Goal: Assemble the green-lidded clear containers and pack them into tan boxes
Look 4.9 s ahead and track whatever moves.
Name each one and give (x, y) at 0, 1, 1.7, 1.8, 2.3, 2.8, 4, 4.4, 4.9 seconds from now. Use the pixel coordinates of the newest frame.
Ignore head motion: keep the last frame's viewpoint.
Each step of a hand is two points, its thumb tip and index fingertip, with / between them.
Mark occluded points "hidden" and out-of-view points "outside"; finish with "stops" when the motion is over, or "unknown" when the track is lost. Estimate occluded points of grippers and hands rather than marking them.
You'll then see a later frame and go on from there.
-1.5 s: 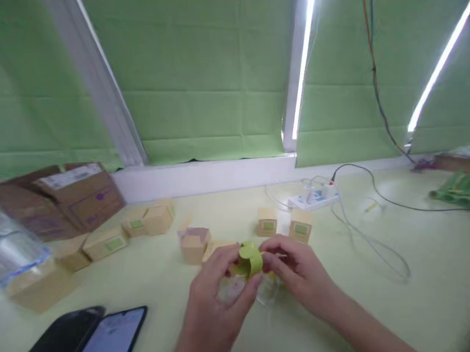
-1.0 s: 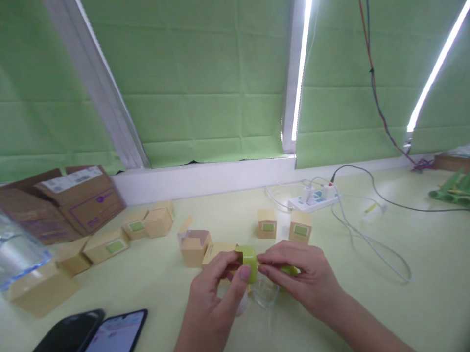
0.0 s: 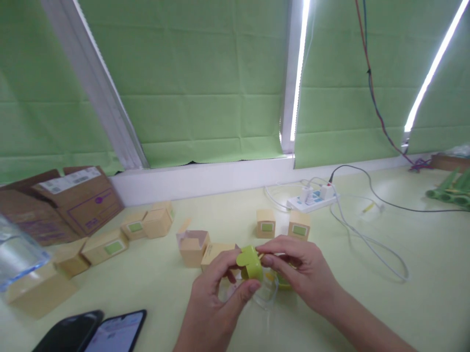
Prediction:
green plastic lid: (250, 263) (249, 268) (252, 265) (254, 265) (260, 271) (276, 239) (258, 251) (258, 251) (257, 244)
small yellow loop strap: (261, 257) hidden hidden hidden hidden (244, 258) hidden hidden hidden
left hand: (256, 279)/(254, 258) (259, 284)/(250, 271) (247, 272)/(255, 269) (246, 272)/(253, 269) (246, 275)/(255, 275) (242, 272)/(243, 278) (266, 327)/(272, 334) (277, 326)/(270, 337) (268, 310)/(271, 322)
right hand: (263, 260)/(255, 257) (265, 265)/(251, 271) (254, 277)/(248, 253) (252, 285)/(247, 250) (256, 295)/(258, 263) (275, 247)/(277, 239) (261, 260)/(262, 252) (265, 254)/(260, 249) (292, 230)/(289, 212)

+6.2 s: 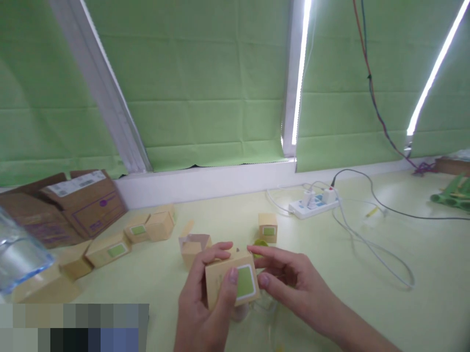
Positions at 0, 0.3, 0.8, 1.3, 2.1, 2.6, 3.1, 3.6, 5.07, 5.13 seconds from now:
tan box with green label: (232, 282) (233, 283) (250, 289) (224, 277) (224, 279) (232, 284) (245, 288) (229, 271) (288, 234) (288, 233)
left hand: (229, 268)/(226, 260) (233, 272)/(232, 264) (249, 280)/(252, 271) (219, 258)/(227, 261) (218, 258)/(223, 258) (226, 266)/(228, 262) (241, 283)/(246, 271) (223, 257)/(224, 252) (243, 275)/(250, 288) (242, 275)/(250, 288)
right hand: (257, 278)/(246, 253) (255, 283)/(245, 257) (266, 295)/(244, 256) (279, 273)/(255, 254) (270, 276)/(258, 289) (260, 273)/(243, 273) (255, 275)/(258, 292) (294, 225)/(291, 242) (307, 216)/(301, 226) (307, 216)/(302, 225)

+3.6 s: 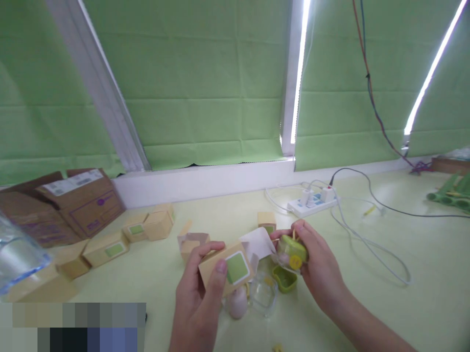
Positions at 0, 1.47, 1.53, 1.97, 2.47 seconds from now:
tan box with green label: (228, 269) (287, 232) stops
green plastic lid: (293, 246) hidden hidden hidden (318, 230)
clear plastic container: (287, 258) hidden hidden hidden (313, 239)
left hand: (222, 255)/(224, 250) (242, 273)/(249, 286) (241, 273)/(249, 286) (242, 276)/(250, 291) (242, 278)/(252, 289)
right hand: (293, 224)/(290, 240) (306, 214)/(300, 224) (306, 214)/(301, 223) (307, 220)/(304, 223) (311, 215)/(305, 223)

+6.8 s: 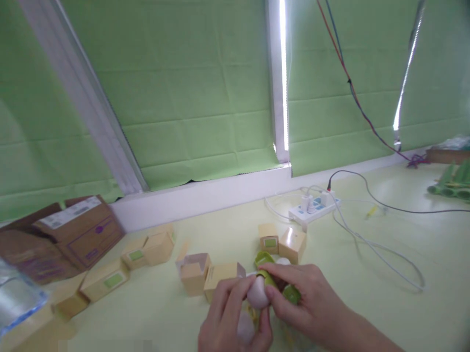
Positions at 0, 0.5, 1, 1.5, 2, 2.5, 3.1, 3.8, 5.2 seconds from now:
green plastic lid: (267, 283) (270, 285) (260, 290) (263, 297) (259, 290) (259, 302) (259, 303) (261, 305) (262, 301)
pale pink rounded insert: (257, 292) (260, 293) (254, 305) (247, 302) (217, 312) (236, 324) (236, 325) stops
left hand: (253, 303)/(256, 283) (257, 308)/(264, 282) (252, 309)/(256, 289) (251, 308)/(245, 290) (226, 284)/(233, 305) (246, 307)/(257, 302) (247, 308)/(255, 306) (249, 310)/(258, 304) (257, 311)/(262, 306)
right hand: (267, 288)/(255, 273) (270, 295)/(258, 276) (261, 296)/(255, 313) (261, 334)/(254, 283) (261, 319)/(254, 270) (259, 345)/(251, 285) (261, 348)/(253, 288) outside/(254, 290) (263, 332)/(259, 284)

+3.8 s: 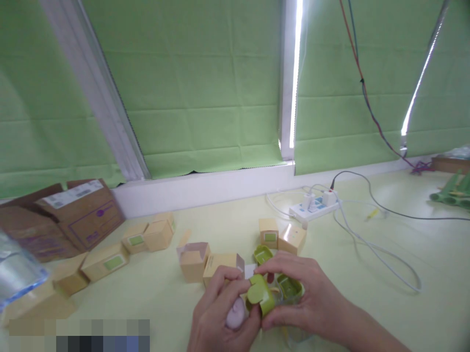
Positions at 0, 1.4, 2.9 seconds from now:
green plastic lid: (260, 294) (261, 291) (287, 277)
pale pink rounded insert: (236, 313) (237, 314) (218, 305)
small yellow loop strap: (275, 289) hidden (240, 269)
left hand: (248, 299)/(257, 294) (255, 300)/(261, 296) (237, 280)/(235, 285)
right hand: (260, 339)/(255, 279) (261, 320)/(259, 275) (282, 290)/(269, 279)

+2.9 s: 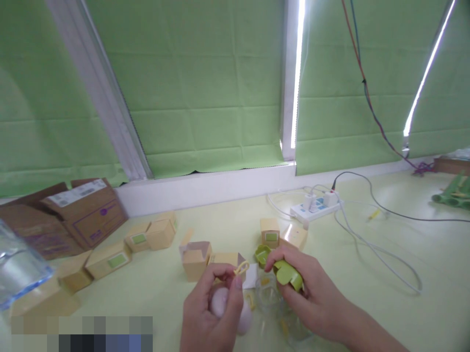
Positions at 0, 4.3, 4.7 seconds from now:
tan box with green label: (269, 233) (250, 302) (252, 299)
right hand: (283, 288)/(271, 278) (274, 297)/(259, 267) (276, 302)/(259, 263)

